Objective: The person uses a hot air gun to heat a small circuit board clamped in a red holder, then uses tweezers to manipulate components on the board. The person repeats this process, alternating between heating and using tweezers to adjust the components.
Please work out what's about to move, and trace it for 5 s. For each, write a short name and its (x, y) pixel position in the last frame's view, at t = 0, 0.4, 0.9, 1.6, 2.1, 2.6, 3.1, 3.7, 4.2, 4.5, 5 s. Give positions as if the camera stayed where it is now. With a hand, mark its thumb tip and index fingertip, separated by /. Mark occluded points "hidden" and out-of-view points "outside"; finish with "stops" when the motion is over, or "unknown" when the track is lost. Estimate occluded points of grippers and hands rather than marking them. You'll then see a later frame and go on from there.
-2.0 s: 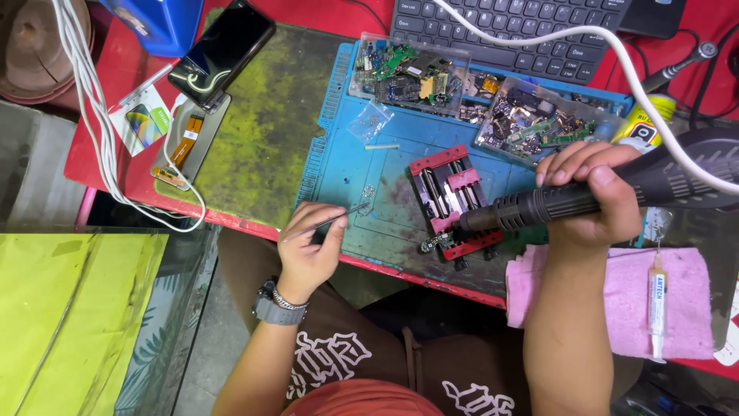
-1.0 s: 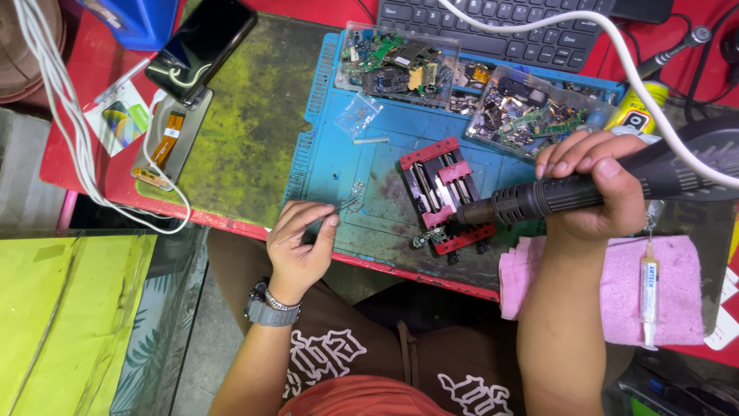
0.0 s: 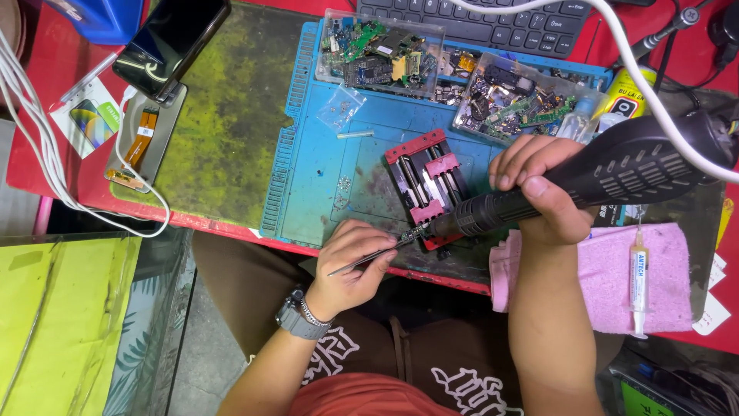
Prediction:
black hot air gun: (595, 177) (593, 177) (597, 178) (597, 180) (596, 180) (597, 179) (597, 179) (598, 179) (627, 170) stops
metal tweezers: (367, 258) (367, 257) (369, 258) (370, 259) (369, 259) (368, 257) (370, 257) (369, 258) (294, 238) (291, 217) (295, 216)
left hand: (394, 250)/(396, 245) (394, 249)/(395, 246) (394, 251)/(396, 246) (394, 251)/(396, 247) (395, 251)/(396, 247) (394, 251)/(396, 245) (395, 249)/(396, 246) (395, 249)/(397, 246) (330, 227)/(328, 219) (311, 212)/(309, 204) (315, 213)/(315, 207)
right hand: (526, 185)/(527, 186) (525, 187)/(525, 186) (527, 187)/(527, 187) (528, 189)/(528, 188) (527, 190)/(527, 189) (527, 189)/(527, 188) (526, 190)/(526, 189) (527, 190)/(527, 189) (584, 169)/(568, 169) (574, 168)/(561, 169) (572, 170)/(558, 169)

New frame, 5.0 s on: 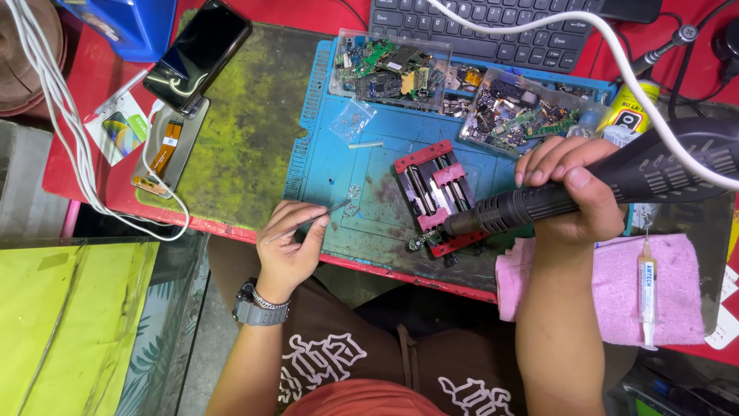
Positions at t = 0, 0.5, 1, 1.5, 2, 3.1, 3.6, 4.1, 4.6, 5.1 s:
black hot air gun: (624, 179) (624, 180) (627, 180) (626, 175) (608, 182) (601, 188) stops
metal tweezers: (306, 222) (304, 223) (305, 223) (313, 248) (377, 264) stops
left hand: (325, 219)/(325, 213) (324, 219)/(324, 213) (325, 219)/(323, 211) (349, 241)/(345, 232) (403, 259)/(402, 250) stops
right hand: (571, 179)/(558, 178) (571, 178)/(559, 176) (573, 179)/(560, 179) (571, 180)/(558, 178) (547, 186)/(542, 183) (536, 197)/(536, 196) stops

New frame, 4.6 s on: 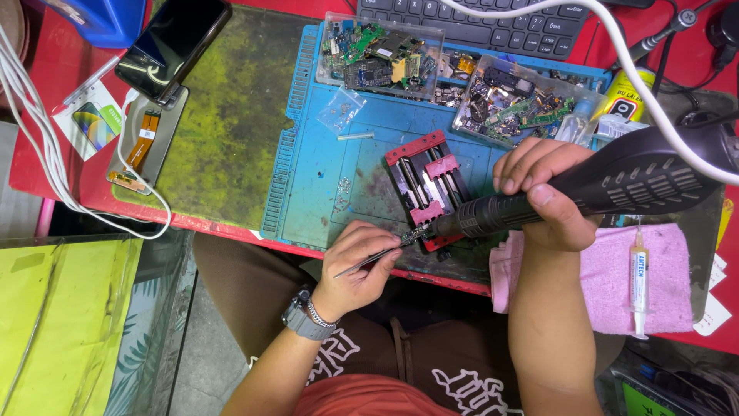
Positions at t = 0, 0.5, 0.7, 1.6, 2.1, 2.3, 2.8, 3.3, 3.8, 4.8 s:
black hot air gun: (598, 184) (599, 185) (600, 185) (601, 184) (601, 183) (601, 183) (608, 184) (640, 170) (636, 169) (629, 168)
metal tweezers: (373, 258) (373, 258) (373, 258) (374, 259) (373, 260) (374, 260) (373, 259) (311, 256) (300, 217) (301, 218)
left hand: (398, 249)/(400, 245) (399, 249)/(401, 246) (399, 249)/(401, 246) (400, 250)/(401, 246) (399, 249)/(401, 246) (399, 249)/(401, 246) (398, 252)/(399, 246) (348, 241)/(346, 235) (317, 213)/(316, 205) (320, 211)/(319, 205)
right hand: (529, 193)/(531, 191) (531, 195)/(531, 193) (531, 195)/(532, 193) (531, 194)/(531, 192) (532, 193)/(533, 191) (532, 193)/(532, 191) (544, 192)/(538, 188) (595, 158)/(577, 162) (587, 159)/(572, 161) (588, 162)/(573, 161)

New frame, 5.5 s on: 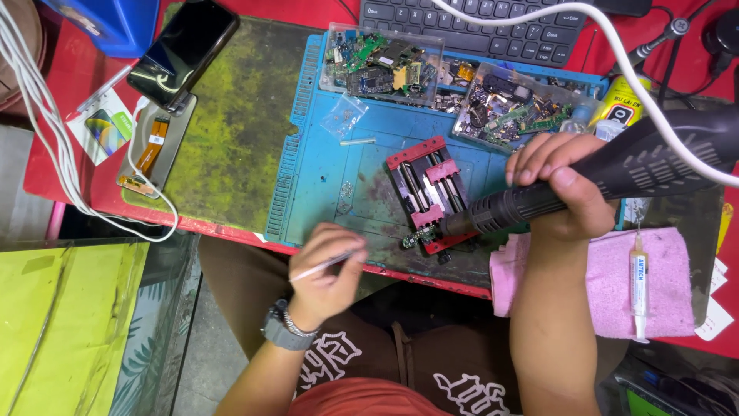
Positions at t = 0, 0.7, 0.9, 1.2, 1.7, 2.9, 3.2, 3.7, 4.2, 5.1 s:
black hot air gun: (612, 171) (595, 181) (593, 183) (592, 185) (590, 185) (592, 186) (592, 186) (592, 188) (592, 186) (623, 173)
metal tweezers: (330, 262) (372, 263) (373, 262) (373, 262) (373, 263) (373, 262) (374, 262) (374, 262) (373, 262) (323, 255)
left hand: (366, 250)/(362, 243) (397, 255)/(399, 250) (398, 255)/(400, 249) (398, 255)/(400, 250) (399, 255)/(401, 251) (399, 254)/(401, 251) (399, 254)/(401, 250) (399, 257)/(399, 251) (398, 257)/(398, 251) (360, 239)/(358, 234)
right hand: (555, 177)/(545, 175) (530, 192)/(530, 191) (528, 193)/(528, 192) (525, 197)/(526, 195) (522, 198)/(523, 195) (522, 198)/(524, 196) (523, 199)/(526, 195) (530, 198)/(525, 193) (528, 199)/(524, 193) (577, 165)/(566, 167)

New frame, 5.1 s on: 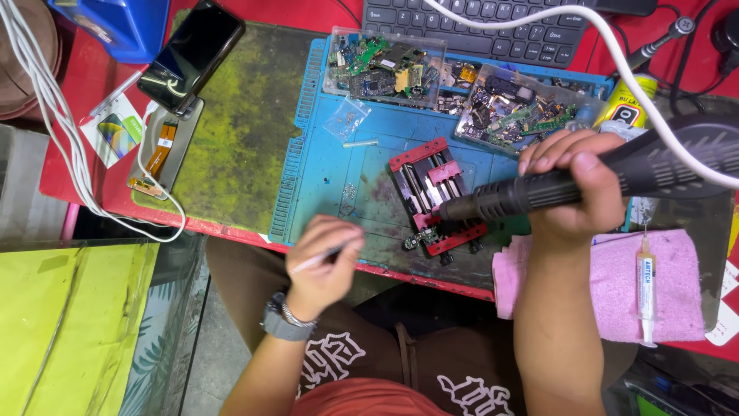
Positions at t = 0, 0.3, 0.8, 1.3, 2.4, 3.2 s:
black hot air gun: (624, 172) (625, 169) (622, 171) (628, 173) (605, 168) (596, 171)
metal tweezers: (324, 254) (305, 222) (307, 223) (308, 222) (365, 253) (350, 246)
left hand: (361, 239)/(359, 234) (322, 218)/(320, 211) (325, 218)/(325, 213) (325, 216)/(325, 213) (391, 248)/(390, 241) (366, 248)/(366, 239)
right hand: (577, 164)/(566, 167) (577, 158)/(566, 161) (582, 158)/(569, 162) (589, 158)/(575, 162) (552, 166)/(549, 169) (546, 167)/(542, 171)

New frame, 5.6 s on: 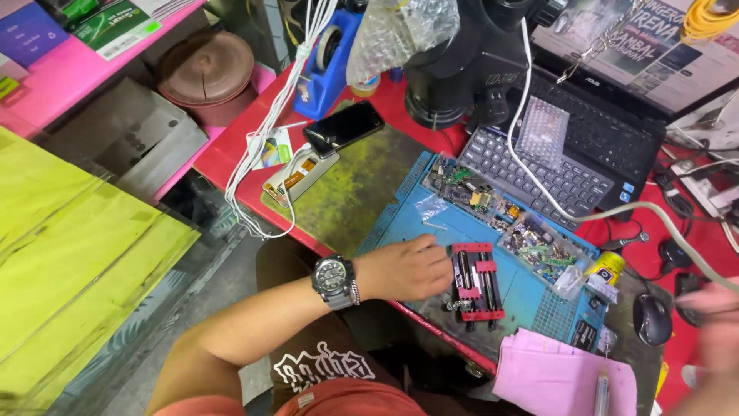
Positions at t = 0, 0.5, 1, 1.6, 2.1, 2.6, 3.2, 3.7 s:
left hand: (445, 273)/(441, 271) (461, 323)/(447, 321) (427, 293)/(427, 290) (427, 288)/(423, 286) stops
right hand: (710, 308)/(680, 295) (505, 358)/(497, 354) (492, 352)/(489, 350) (475, 332)/(475, 325) (472, 334)/(476, 327) (471, 327)/(472, 324) (466, 329)/(475, 329) (473, 328)/(480, 325)

